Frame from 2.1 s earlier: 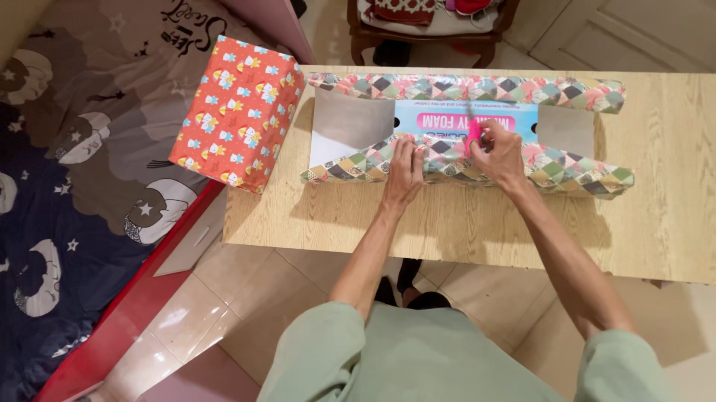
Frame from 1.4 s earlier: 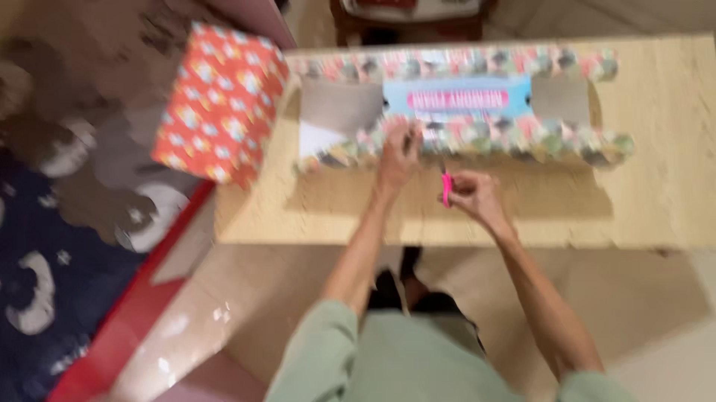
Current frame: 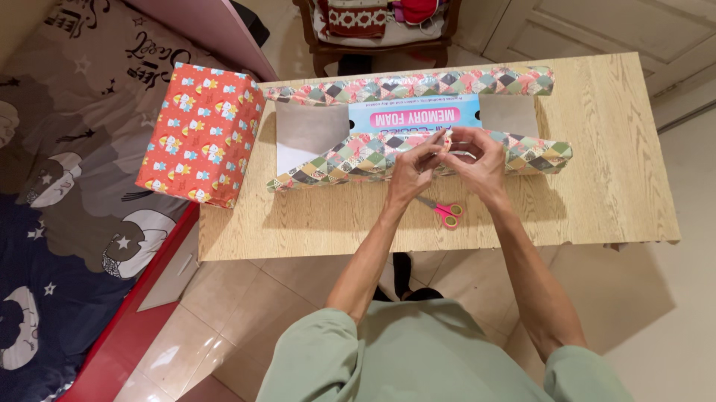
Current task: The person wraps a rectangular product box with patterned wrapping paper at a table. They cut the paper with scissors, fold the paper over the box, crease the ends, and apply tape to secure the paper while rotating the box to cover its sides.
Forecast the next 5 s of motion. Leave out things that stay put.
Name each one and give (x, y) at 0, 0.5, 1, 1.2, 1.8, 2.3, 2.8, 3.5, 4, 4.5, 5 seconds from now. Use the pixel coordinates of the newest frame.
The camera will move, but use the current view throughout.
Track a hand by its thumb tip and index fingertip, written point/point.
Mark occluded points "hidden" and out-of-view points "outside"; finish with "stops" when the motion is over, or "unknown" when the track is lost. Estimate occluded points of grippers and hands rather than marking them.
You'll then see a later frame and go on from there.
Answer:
small roll of clear tape: (443, 142) (447, 144) (449, 140) (451, 140) (449, 139) (450, 139) (450, 138) stops
left hand: (441, 156)/(445, 149) (440, 169)/(452, 159) (440, 160)/(447, 151) (442, 159)/(449, 150) (441, 157)/(446, 148) (441, 156)/(446, 148) (439, 158)/(446, 148) (437, 161)/(447, 146) (440, 155)/(449, 131) (450, 134)/(452, 118) (448, 137)/(450, 132)
right hand: (444, 153)/(450, 133) (448, 150)/(456, 143) (451, 144)/(459, 149) (453, 143)/(459, 142) (450, 140)/(457, 144) (452, 137)/(460, 140) (453, 137)/(459, 137) (452, 137)/(459, 136) (447, 140)/(458, 137) (453, 137)/(474, 126) (452, 142)/(472, 128)

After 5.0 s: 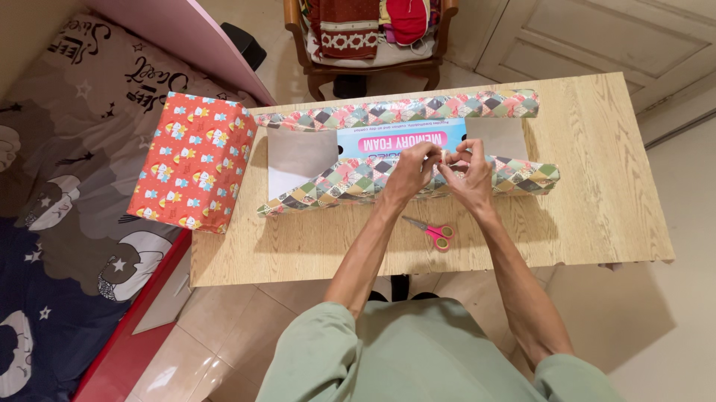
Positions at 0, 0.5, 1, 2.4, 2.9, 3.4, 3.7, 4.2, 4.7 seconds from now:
diamond-patterned wrapping paper: (392, 170) (392, 170) (423, 172) (419, 164) (419, 160) (422, 162) (425, 159) (429, 155) (428, 155)
left hand: (437, 158)/(438, 153) (444, 151)/(440, 149) (435, 137)/(433, 138) (444, 142)/(440, 146) (439, 141)/(436, 141) (443, 134)/(439, 137) stops
right hand: (441, 163)/(459, 148) (447, 157)/(445, 150) (444, 176)/(447, 161) (440, 164)/(449, 160) (443, 160)/(453, 156) (439, 166)/(450, 156) (443, 165)/(451, 158) (444, 167)/(450, 156) (444, 167)/(448, 153)

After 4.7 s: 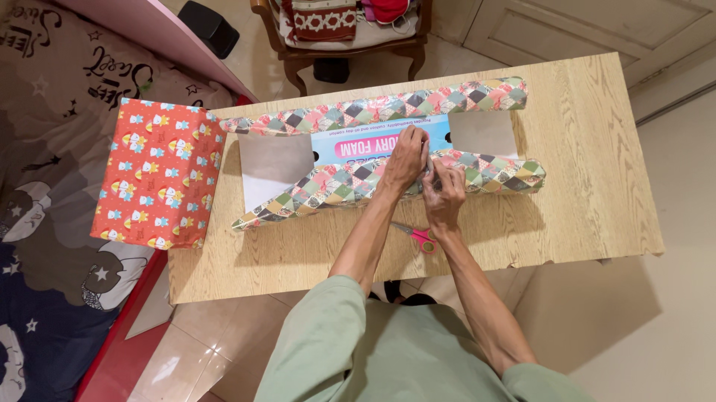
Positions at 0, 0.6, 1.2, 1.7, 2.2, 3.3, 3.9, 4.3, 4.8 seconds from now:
left hand: (427, 142)/(425, 138) (427, 141)/(425, 138) (425, 158)/(422, 131) stops
right hand: (432, 173)/(435, 159) (429, 171)/(432, 153) (429, 163)/(432, 145) (430, 147)/(439, 154) (433, 144)/(439, 144) (437, 150)/(444, 152) (447, 139)/(446, 145) (439, 145)/(445, 149) (434, 141)/(442, 151)

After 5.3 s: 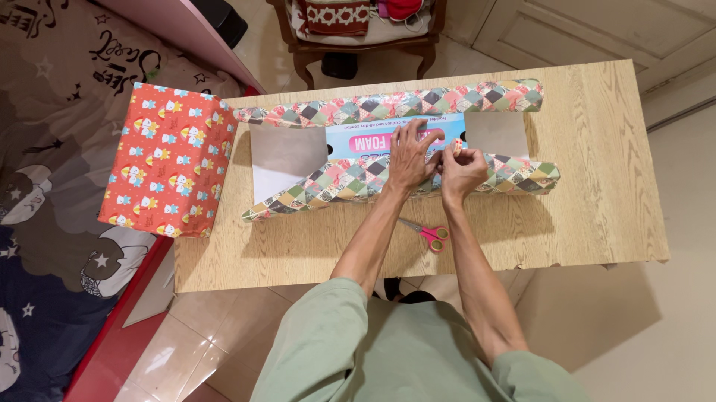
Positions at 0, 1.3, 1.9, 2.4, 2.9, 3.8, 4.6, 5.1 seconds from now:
pink-handled scissors: (428, 232) (428, 232) (428, 232) (428, 232) (432, 234) (491, 165) stops
small roll of clear tape: (458, 147) (453, 158) (453, 165) (437, 166) (434, 171) (451, 151) stops
diamond-patterned wrapping paper: (417, 178) (419, 177) (420, 180) (408, 173) stops
left hand: (440, 154)/(440, 137) (442, 153)/(440, 147) (441, 156)/(441, 149) (454, 161)/(446, 163) (446, 168)/(441, 165) (453, 152)/(447, 153) (453, 147)/(450, 153) (452, 146)/(450, 152)
right hand: (450, 140)/(455, 153) (445, 161)/(452, 165) (447, 164)/(456, 170) (458, 194)/(461, 186) (442, 244)/(440, 232) (502, 183)/(497, 154) (502, 184)/(490, 153) (500, 183)/(489, 153)

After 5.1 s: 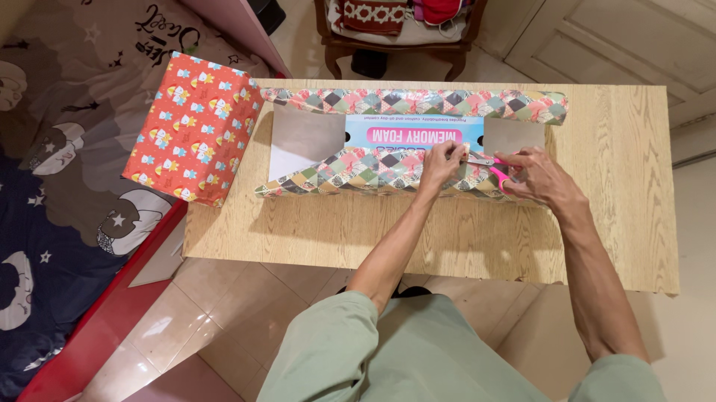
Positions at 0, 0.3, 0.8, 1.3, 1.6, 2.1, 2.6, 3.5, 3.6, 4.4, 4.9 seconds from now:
pink-handled scissors: (494, 166) (495, 165) (490, 162) (488, 163) (489, 159) (479, 215) (462, 228) stops
small roll of clear tape: (463, 150) (466, 151) (467, 149) (479, 146) (491, 145) (516, 144) (516, 144) (516, 144) (505, 142) (485, 173) (402, 204)
diamond-patterned wrapping paper: (413, 169) (414, 167) (415, 165) (415, 166) (409, 164) (410, 170) (407, 171) (410, 170) (411, 165) (399, 161) (399, 161)
left hand: (463, 146)/(461, 152) (467, 148)/(462, 153) (467, 145)/(464, 150) (464, 148)/(465, 153) (452, 150)/(452, 146) (464, 178)/(460, 150) (458, 184)/(455, 157) (413, 171)/(385, 143) (435, 165)/(413, 135) (457, 141)/(461, 126) (344, 169)/(338, 166)
right hand: (506, 186)/(498, 156) (505, 184)/(496, 155) (498, 183)/(489, 151) (500, 174)/(485, 150) (503, 173)/(496, 153) (484, 228)/(478, 210) (472, 235)/(466, 220) (470, 156)/(479, 146) (495, 145)/(500, 137) (475, 175)/(482, 172) (389, 194)/(396, 190)

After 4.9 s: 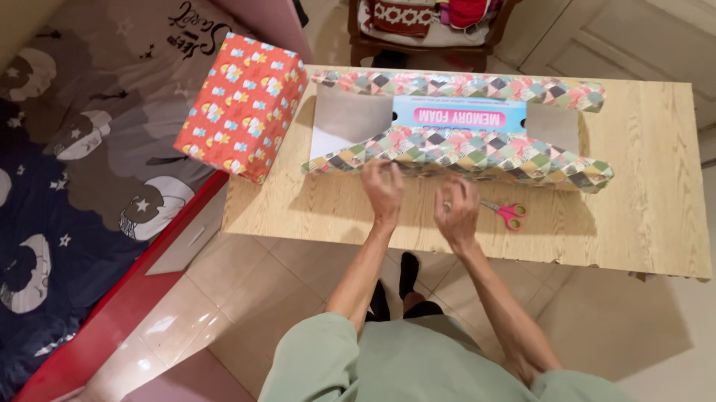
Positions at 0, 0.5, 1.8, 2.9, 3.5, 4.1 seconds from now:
small roll of clear tape: (450, 203) (439, 233) stops
diamond-patterned wrapping paper: (456, 153) (454, 168) (450, 173) (438, 160) (445, 162) (450, 170)
left hand: (394, 165)/(388, 162) (413, 177)/(407, 158) (343, 142)/(324, 134) (375, 107)/(349, 100) (392, 127)/(395, 126) (394, 136)/(398, 123)
right hand: (439, 192)/(445, 189) (412, 164)/(413, 136) (393, 126)/(397, 98) (383, 108)/(389, 106) (391, 109)/(399, 85) (389, 115)/(393, 112)

